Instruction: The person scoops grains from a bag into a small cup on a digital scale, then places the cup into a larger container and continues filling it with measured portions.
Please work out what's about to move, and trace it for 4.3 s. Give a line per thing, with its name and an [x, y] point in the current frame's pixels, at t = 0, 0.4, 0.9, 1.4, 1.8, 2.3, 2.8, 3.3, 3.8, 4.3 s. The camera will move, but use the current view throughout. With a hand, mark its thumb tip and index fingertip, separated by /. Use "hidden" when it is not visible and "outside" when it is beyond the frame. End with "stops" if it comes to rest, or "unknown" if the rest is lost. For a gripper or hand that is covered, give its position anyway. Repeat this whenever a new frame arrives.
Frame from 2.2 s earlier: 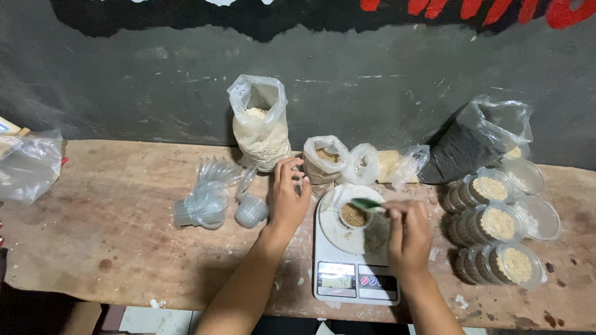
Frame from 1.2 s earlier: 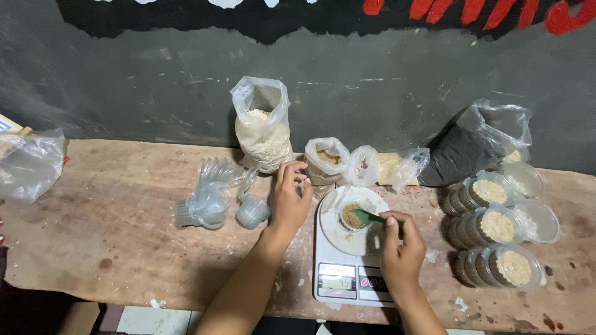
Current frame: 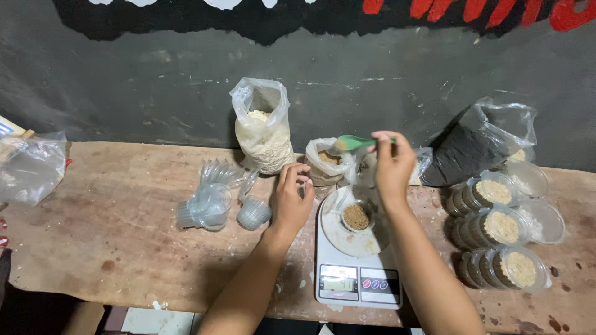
green plastic spoon: [359, 142] [378, 177] [368, 216] [383, 203] [373, 148] [391, 181] [369, 211] [373, 214] [383, 214] [382, 208]
right hand: [385, 136]/[373, 134] [401, 177]/[390, 176] [393, 213]/[382, 213] [410, 195]/[399, 195] [398, 146]/[388, 142] [423, 185]/[410, 181] [395, 210]/[386, 208] [395, 211]/[386, 211] [399, 213]/[393, 212] [402, 211]/[393, 211]

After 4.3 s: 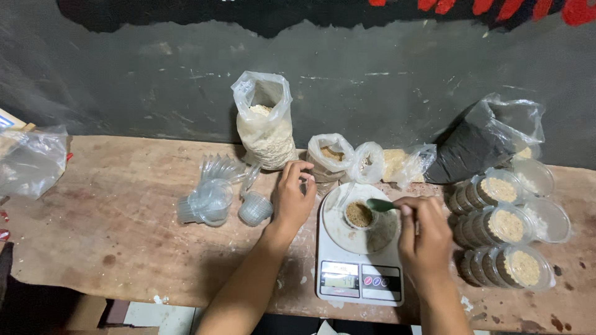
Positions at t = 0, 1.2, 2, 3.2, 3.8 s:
green plastic spoon: [386, 206] [351, 145] [349, 145] [406, 187] [376, 146]
right hand: [406, 209]/[397, 209] [370, 138]/[363, 137] [373, 135]/[362, 135] [436, 186]/[422, 185] [402, 141]/[389, 138]

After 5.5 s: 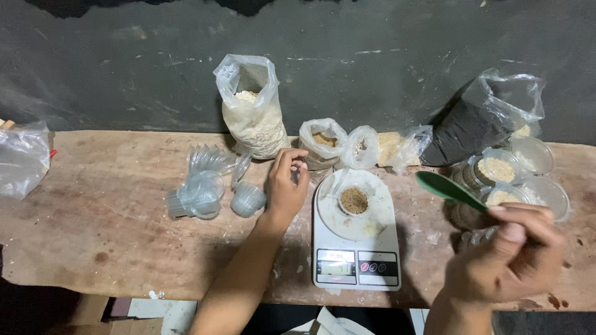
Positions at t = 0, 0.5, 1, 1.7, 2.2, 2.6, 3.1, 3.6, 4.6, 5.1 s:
green plastic spoon: [453, 192] [467, 186] [362, 193] [434, 173] [437, 172] [339, 124] [335, 140] stops
small clear lidded cup of brown grains: [354, 201] [354, 201] [354, 201] [354, 201] [354, 201] [354, 201] [354, 201] [356, 204] [370, 210] [368, 212]
left hand: [300, 167]/[305, 155] [300, 167]/[304, 153] [304, 167]/[307, 156] [303, 167]/[308, 156] [303, 168]/[308, 156] [308, 169]/[312, 158] [315, 174]/[321, 168] [344, 201]/[349, 199] [362, 202]/[360, 203] [359, 204]/[359, 204]
right hand: [512, 226]/[498, 217] [527, 217]/[513, 209] [385, 184]/[375, 188] [480, 196]/[467, 189] [483, 188]/[469, 181] [354, 117]/[348, 117] [365, 151]/[369, 130] [364, 201]/[369, 187] [376, 200]/[368, 203] [373, 203]/[367, 208]

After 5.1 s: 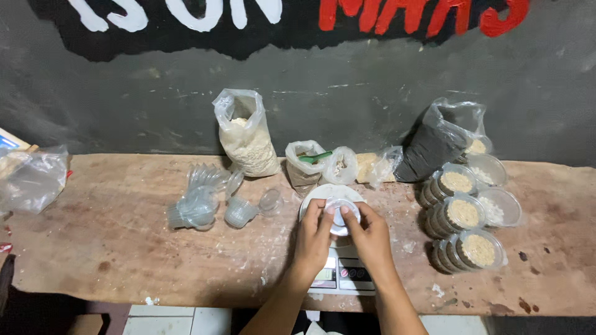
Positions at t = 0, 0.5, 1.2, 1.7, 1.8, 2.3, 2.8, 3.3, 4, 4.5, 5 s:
small clear lidded cup of brown grains: [341, 216] [341, 226] [530, 263] hidden hidden hidden hidden hidden hidden hidden hidden
small empty clear lidded cup: hidden hidden hidden hidden hidden hidden hidden hidden [261, 220] [263, 219] [317, 210]
short stack of clear lidded cups: [239, 212] [239, 212] [239, 212] [239, 212] [239, 212] [239, 212] [239, 212] [254, 215] [255, 223] [259, 223] [253, 218]
left hand: [332, 208]/[334, 210] [333, 212]/[335, 217] [235, 239]/[231, 231] [236, 242]/[235, 235] [237, 243]/[237, 236] [232, 243]/[232, 236] [246, 236]/[229, 215] [266, 221]/[234, 202] [263, 231]/[248, 210] [265, 231]/[253, 210] [256, 228]/[243, 210]
right hand: [344, 208]/[341, 213] [342, 214]/[339, 220] [548, 257]/[549, 261] [502, 240]/[497, 242] [501, 238]/[495, 241] [515, 238]/[503, 249] unknown

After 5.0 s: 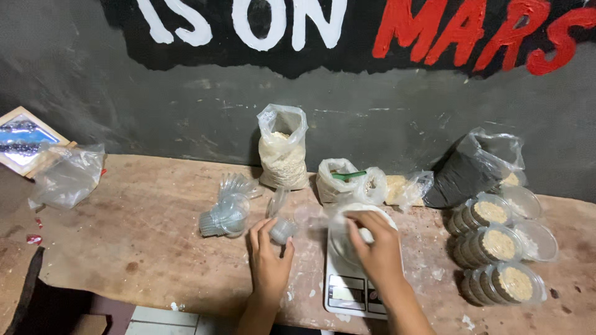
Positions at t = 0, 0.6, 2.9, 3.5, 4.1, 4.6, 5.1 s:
small empty clear lidded cup: [352, 228] [362, 241] [378, 239] [308, 250] [304, 249] [299, 246] [294, 242]
left hand: [287, 241]/[276, 222] [298, 258]/[298, 250] [382, 252]/[380, 223] [318, 253]/[315, 248] [313, 256]/[313, 246] [339, 256]/[334, 235] [375, 254]/[361, 212]
right hand: [345, 229]/[342, 219] [379, 256]/[368, 249] unknown

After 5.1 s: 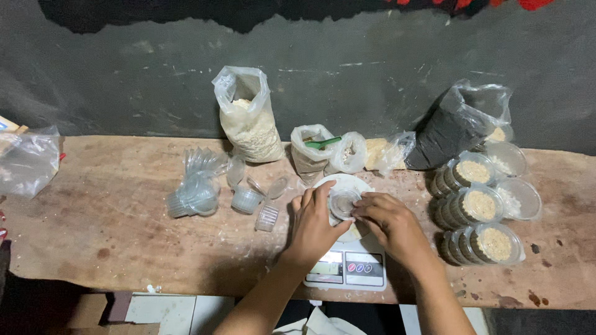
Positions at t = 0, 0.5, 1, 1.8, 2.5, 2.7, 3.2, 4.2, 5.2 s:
left hand: [350, 225]/[334, 182] [348, 223]/[332, 185] [347, 220]/[322, 186] [336, 213]/[327, 191] [329, 203]/[324, 202] [310, 200]/[305, 202] [308, 203]/[305, 204] [315, 205]/[307, 211] [314, 206]/[310, 210]
right hand: [362, 220]/[354, 219] [366, 213]/[361, 214] [340, 183]/[327, 173] [386, 191]/[379, 182] [356, 156]/[359, 138] [337, 148]/[341, 132] [358, 195]/[354, 191] [375, 190]/[369, 187] [329, 126]/[322, 133]

